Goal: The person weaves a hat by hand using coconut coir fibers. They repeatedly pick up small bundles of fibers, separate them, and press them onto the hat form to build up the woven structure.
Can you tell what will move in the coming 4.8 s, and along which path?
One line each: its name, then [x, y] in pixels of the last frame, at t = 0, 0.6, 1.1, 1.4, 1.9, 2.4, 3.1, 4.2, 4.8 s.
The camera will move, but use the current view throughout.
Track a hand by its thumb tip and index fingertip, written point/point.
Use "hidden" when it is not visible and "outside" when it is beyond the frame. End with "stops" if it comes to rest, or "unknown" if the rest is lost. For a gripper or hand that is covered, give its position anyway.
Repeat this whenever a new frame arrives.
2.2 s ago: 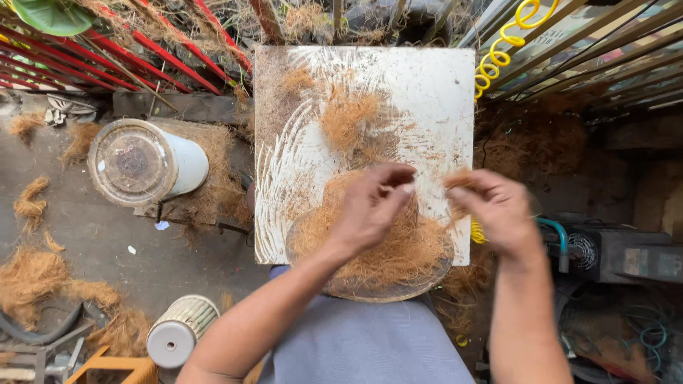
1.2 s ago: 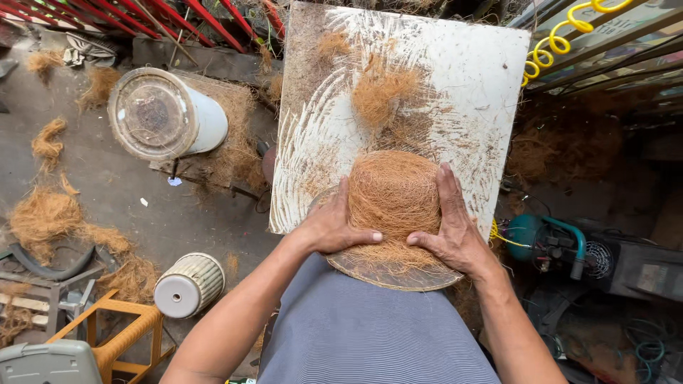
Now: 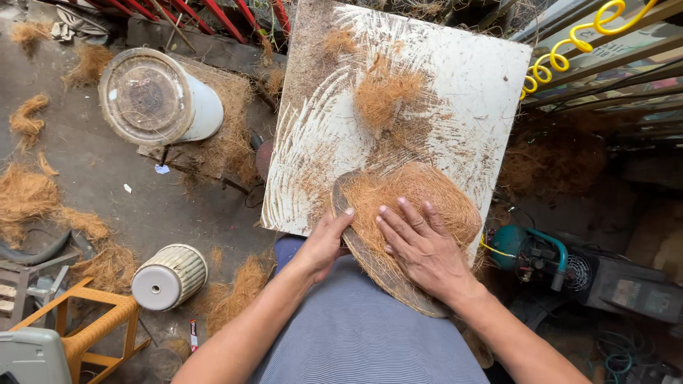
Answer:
coir fiber hat: [406, 235] [393, 220] [397, 218] [404, 220] [417, 222] [397, 221] [403, 231] [403, 221] [395, 221]
clump of brown coir fibers: [385, 96] [385, 96] [385, 96] [385, 96] [385, 96] [385, 96] [385, 96] [414, 66] [367, 114]
left hand: [371, 203]/[346, 203] [365, 247]/[347, 227] [389, 239]/[373, 231] [366, 220]/[360, 220] [406, 211]/[406, 230] [319, 209]/[311, 194] [326, 216]/[315, 207] [323, 223]/[308, 201] [340, 107]/[347, 100]
right hand: [387, 247]/[375, 219] [419, 252]/[407, 244] [405, 254]/[390, 233] [406, 258]/[402, 246] [475, 243]/[472, 239] [469, 242]/[467, 234] [443, 145]/[435, 136] [427, 61]/[432, 43] [379, 107]/[379, 47]

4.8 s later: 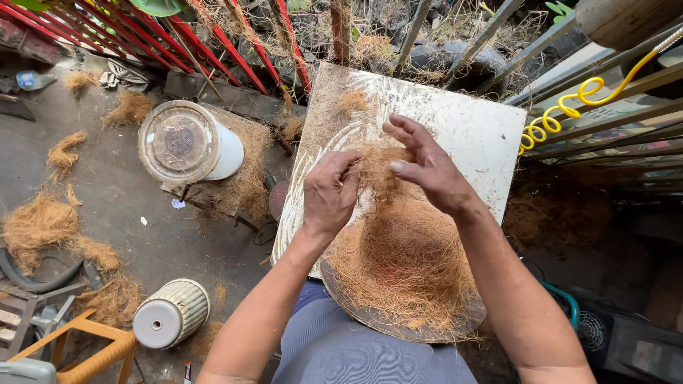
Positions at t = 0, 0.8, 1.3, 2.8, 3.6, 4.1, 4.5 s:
clump of brown coir fibers: [379, 171] [411, 138] [337, 125] [302, 158] stops
tuft of brown coir fibers: hidden hidden [617, 193] [393, 285] [388, 285] [400, 287] [403, 290]
left hand: [355, 163]/[362, 157] [393, 156]/[391, 143] [323, 147]/[324, 136] [375, 301]/[370, 244] [361, 277]/[357, 242] [385, 278]/[391, 274] [388, 291]/[387, 280]
right hand: [389, 167]/[390, 118] [414, 134]/[418, 120] [629, 185]/[609, 181] [420, 288]/[424, 271] [414, 287]/[418, 286] [414, 287]/[416, 295] [422, 288]/[423, 285]

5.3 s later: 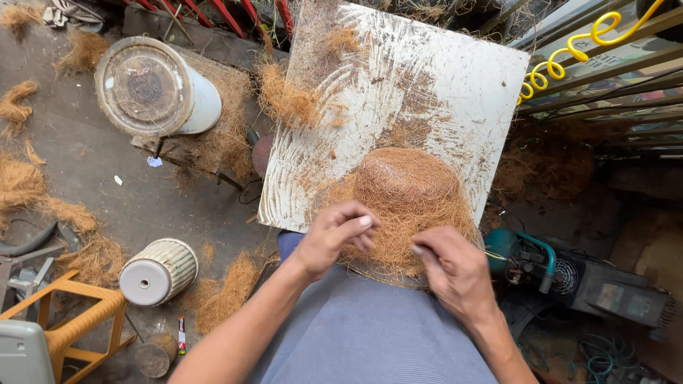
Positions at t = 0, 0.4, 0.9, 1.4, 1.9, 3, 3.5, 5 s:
clump of brown coir fibers: [287, 98] [287, 98] [302, 104] [365, 92] [430, 125] [460, 88] [447, 96] [400, 105]
left hand: [369, 222]/[379, 225] [367, 203]/[375, 204] [282, 121]/[289, 75] [345, 95]/[355, 95] [386, 109]/[398, 121] [474, 130]/[427, 68] [425, 97]/[432, 104] [394, 91]/[381, 93]
right hand: [415, 250]/[411, 244] [404, 248]/[401, 244] [410, 257]/[405, 252] [471, 177]/[481, 147] [455, 124]/[452, 115] [496, 106]/[495, 101] [474, 113]/[483, 87] [424, 150]/[440, 122]

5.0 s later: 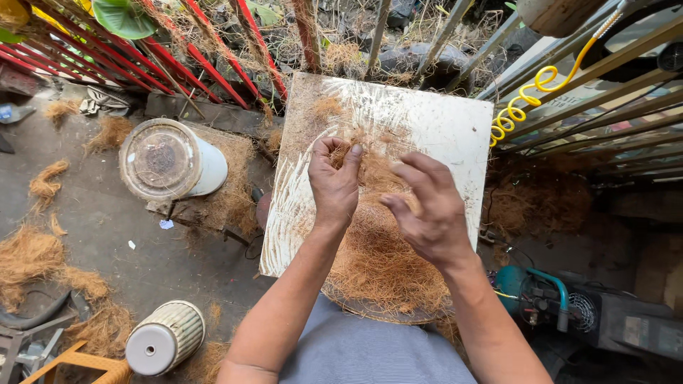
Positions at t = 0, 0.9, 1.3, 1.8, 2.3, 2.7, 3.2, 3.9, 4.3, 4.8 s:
clump of brown coir fibers: [357, 158] [313, 134] [293, 140] [320, 145] [317, 133] [316, 125] [387, 165] [407, 161] [396, 164] [396, 165]
left hand: [359, 147]/[349, 149] [317, 132]/[315, 130] [284, 134]/[269, 132] [313, 135]/[299, 128] [305, 125]/[294, 120] [311, 126]/[295, 109] [401, 185]/[373, 104] [379, 168]/[364, 134] [379, 167]/[371, 142] [383, 171]/[377, 145]
right hand: [383, 192]/[392, 168] [449, 195]/[445, 200] [583, 191]/[590, 182] [506, 174]/[517, 160] [417, 169]/[404, 169] [548, 181]/[539, 169] [403, 174]/[399, 151] [457, 161]/[455, 159] [425, 190]/[436, 182] [415, 182]/[417, 187]

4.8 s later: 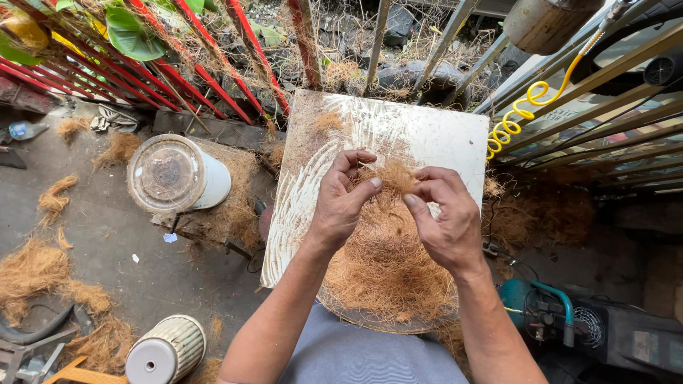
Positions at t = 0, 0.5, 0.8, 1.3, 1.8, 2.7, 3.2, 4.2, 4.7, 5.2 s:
clump of brown coir fibers: [391, 177] [394, 191] [380, 191] [376, 178] [384, 184] [378, 181] [403, 213] [403, 200] [414, 207] [399, 205]
left hand: [379, 182]/[372, 158] [390, 196]/[394, 192] [372, 188]/[375, 191] [373, 174]/[377, 167] [370, 179]/[368, 161] [360, 186]/[357, 155] [403, 210]/[403, 218] [400, 205]/[389, 177] [387, 202]/[387, 199] [384, 209]/[385, 215]
right hand: [409, 192]/[411, 197] [459, 175]/[456, 181] [531, 161]/[531, 163] [420, 216]/[410, 208] [408, 204]/[400, 205] [408, 200]/[404, 197] [455, 185]/[452, 181] [400, 206]/[396, 192] [431, 204]/[425, 203] [395, 225]/[398, 209]

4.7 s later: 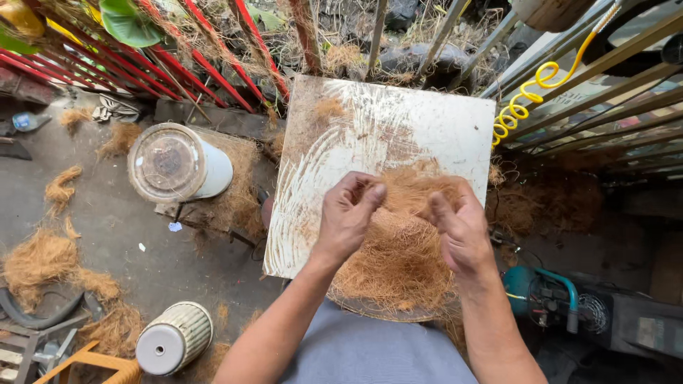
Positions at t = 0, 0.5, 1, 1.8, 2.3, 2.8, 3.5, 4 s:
coir fiber hat: [393, 259] [393, 259] [393, 259] [393, 259] [393, 259] [379, 253] stops
clump of brown coir fibers: [413, 192] [398, 190] [382, 203] [375, 211] [487, 185] [526, 209] [379, 252] [378, 258]
left hand: [385, 187]/[386, 184] [382, 194]/[383, 200] [359, 208]/[364, 215] [361, 215]/[346, 195] [324, 225]/[315, 207] [315, 258]/[302, 237] [367, 275]/[347, 236] [347, 259]/[343, 241]
right hand: [431, 189]/[425, 188] [393, 211]/[397, 194] [387, 208]/[387, 200] [393, 220]/[391, 208] [467, 219]/[465, 193] [525, 240]/[524, 209] [392, 263]/[386, 260] [401, 275]/[409, 259]

